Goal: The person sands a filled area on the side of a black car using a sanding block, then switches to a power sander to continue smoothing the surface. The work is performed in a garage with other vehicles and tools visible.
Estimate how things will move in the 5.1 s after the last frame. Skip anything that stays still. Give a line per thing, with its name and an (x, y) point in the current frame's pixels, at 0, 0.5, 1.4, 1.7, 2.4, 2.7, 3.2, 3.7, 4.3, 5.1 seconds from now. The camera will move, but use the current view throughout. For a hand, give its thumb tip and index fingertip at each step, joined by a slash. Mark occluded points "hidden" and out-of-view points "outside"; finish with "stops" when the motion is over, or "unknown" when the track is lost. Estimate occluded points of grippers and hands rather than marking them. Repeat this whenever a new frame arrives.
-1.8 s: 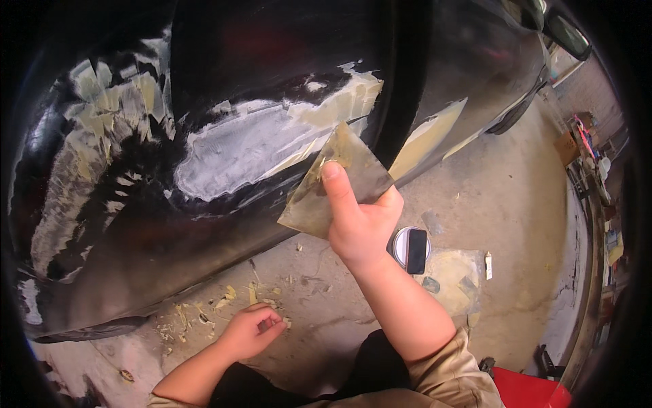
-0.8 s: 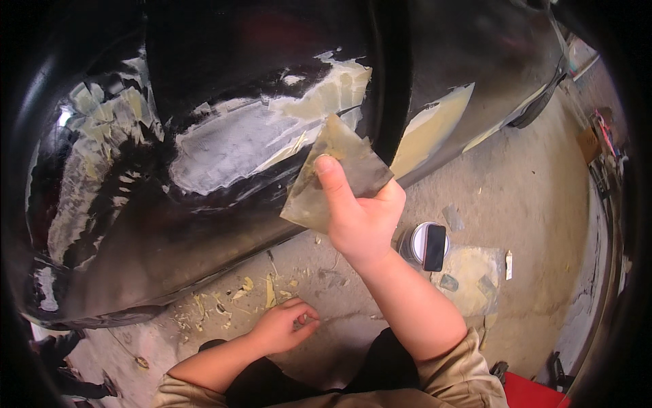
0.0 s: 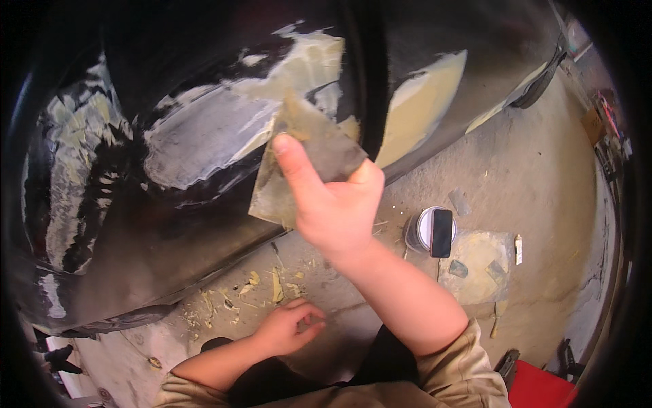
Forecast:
flat metal putty scraper: (304, 161) (313, 154) (362, 228) (362, 228) (362, 228) hidden hidden hidden hidden hidden
black smartphone: (441, 234) (441, 234) (441, 234) (440, 232) (407, 271) hidden hidden hidden hidden hidden
left hand: (322, 327)/(322, 319) (325, 344)/(325, 333) (310, 375)/(314, 359) (312, 373)/(316, 357) (329, 395)/(331, 381) outside outside unknown
right hand: (281, 144)/(283, 131) (286, 145)/(294, 132) (430, 218)/(446, 211) (427, 240)/(451, 232) (394, 298)/(419, 274) (466, 403)/(487, 371) outside/(201, 354) (331, 405)/(339, 370) outside (101, 357)/(107, 355)

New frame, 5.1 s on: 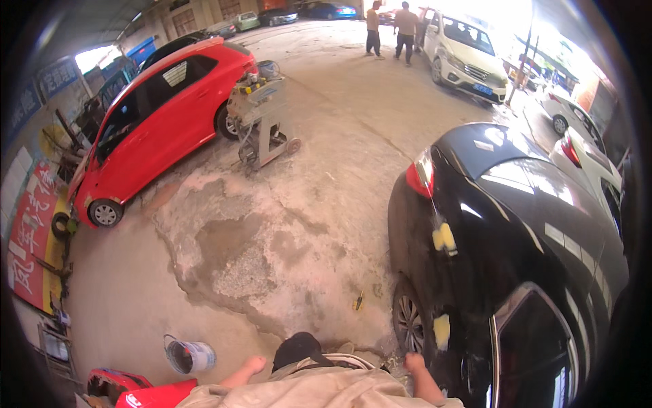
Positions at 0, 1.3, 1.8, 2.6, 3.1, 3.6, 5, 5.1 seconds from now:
grey corded power sander: (244, 90) (244, 90) (244, 90) (246, 86) (240, 70) (265, 81) (319, 166) (324, 176)
left hand: (266, 361)/(265, 363) (276, 176)/(269, 176) (259, 87)/(252, 84) (255, 85)/(242, 83) (253, 68)/(242, 68) (269, 84)/(262, 82) (317, 154)/(330, 170) (319, 164)/(336, 180)
right hand: (405, 360)/(405, 364) (367, 191)/(372, 197) (303, 80)/(307, 78) (273, 67)/(274, 66) (273, 53)/(274, 51) (265, 28)/(266, 27) (244, 196)/(239, 199) (243, 207)/(239, 211)

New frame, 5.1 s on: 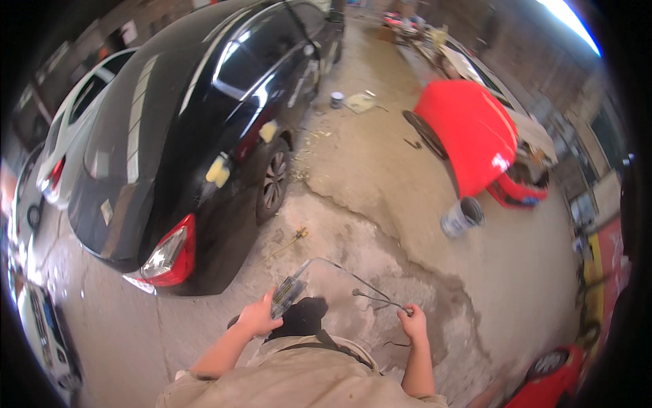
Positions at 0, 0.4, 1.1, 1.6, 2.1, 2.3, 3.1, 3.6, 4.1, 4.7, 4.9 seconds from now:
grey corded power sander: (284, 299) (305, 233) (335, 183) (352, 208) (335, 228) stops
yellow extension cord socket: (301, 234) (301, 234) (301, 234) (301, 234) (301, 234) (301, 234) (305, 239) (325, 231) (314, 276) (356, 313) (373, 319)
left hand: (280, 321)/(272, 287) (303, 252)/(295, 232) (334, 190)/(341, 174) (354, 209)/(358, 206) (344, 234)/(347, 228) (320, 243)/(319, 236) (306, 245)/(301, 239) (329, 235)/(323, 233) (320, 277)/(312, 281) (361, 307)/(357, 320) (377, 310)/(373, 324)
right hand: (400, 312)/(406, 309) (446, 197)/(445, 204) (323, 166)/(324, 180) (343, 202)/(343, 216) (335, 233)/(335, 237) (333, 236)/(335, 232) (377, 205)/(386, 201) (378, 207)/(380, 207) (355, 196)/(356, 193) (337, 218)/(341, 216) (337, 209)/(342, 208)

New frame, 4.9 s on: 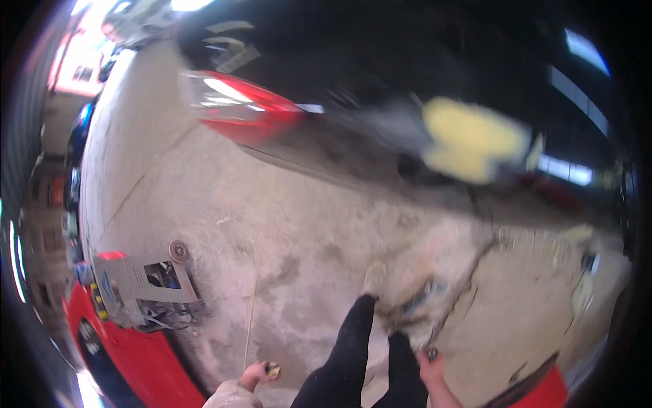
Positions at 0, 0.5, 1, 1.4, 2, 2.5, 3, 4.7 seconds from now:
yellow extension cord socket: (272, 369) (324, 350) (291, 304) (187, 293) (118, 306) (184, 327) (184, 397) (289, 372)
left hand: (281, 376)/(271, 365) (331, 359)/(321, 343) (300, 310)/(294, 297) (194, 296)/(191, 295) (125, 312)/(121, 305) (190, 338)/(196, 319) (200, 407)/(196, 377) (293, 382)/(291, 351)
right hand: (420, 350)/(423, 354) (426, 326)/(437, 313) (422, 374)/(431, 367) (380, 391)/(393, 382) (365, 356)/(373, 357) (328, 390)/(334, 383) outside (295, 396)/(305, 388)

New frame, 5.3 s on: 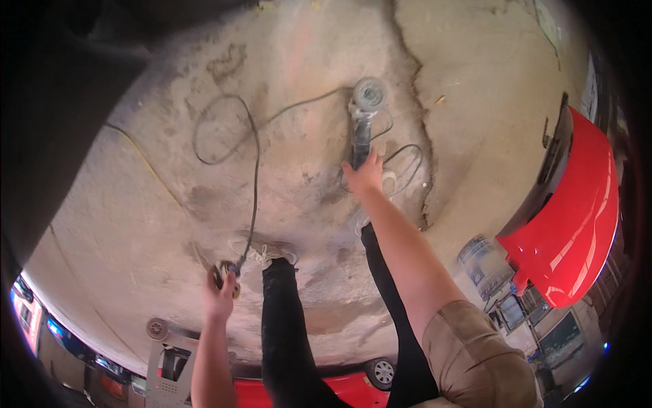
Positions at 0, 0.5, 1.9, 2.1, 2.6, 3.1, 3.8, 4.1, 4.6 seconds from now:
grey corded power sander: (363, 131) (407, 152) hidden hidden hidden hidden hidden hidden hidden
yellow extension cord socket: (227, 278) (255, 200) hidden hidden hidden hidden hidden hidden hidden
left hand: (230, 270)/(219, 263) (270, 198)/(244, 194) unknown
right hand: (348, 163)/(378, 148) (404, 168)/(393, 159) unknown

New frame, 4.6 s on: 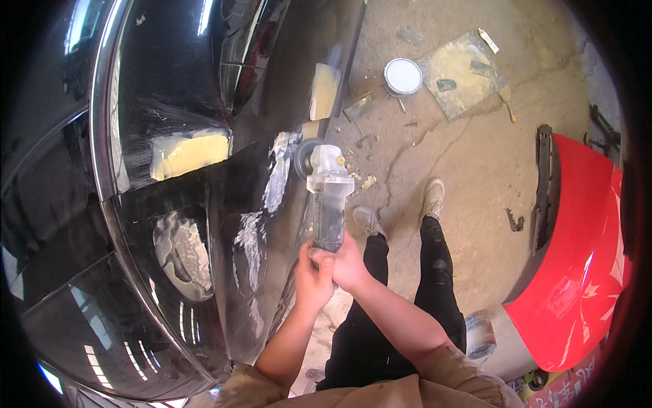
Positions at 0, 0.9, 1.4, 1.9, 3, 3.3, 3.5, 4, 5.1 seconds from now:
grey corded power sander: (329, 196) (328, 190) (328, 184) (322, 194) (319, 202) (318, 202) (321, 201) (317, 203) (320, 190)
left hand: (331, 261)/(313, 238) (329, 256)/(305, 234) (332, 252)/(302, 230) (329, 264)/(305, 239) (324, 278)/(304, 246) (324, 280)/(307, 247) (321, 277)/(308, 249) (318, 279)/(307, 251) (328, 266)/(301, 238)
right hand: (312, 257)/(318, 238) (308, 249)/(311, 237) (311, 246)/(312, 234) (305, 257)/(309, 243) (304, 264)/(309, 249) (303, 268)/(309, 248) (304, 268)/(310, 248) (305, 271)/(311, 247) (304, 257)/(307, 239)

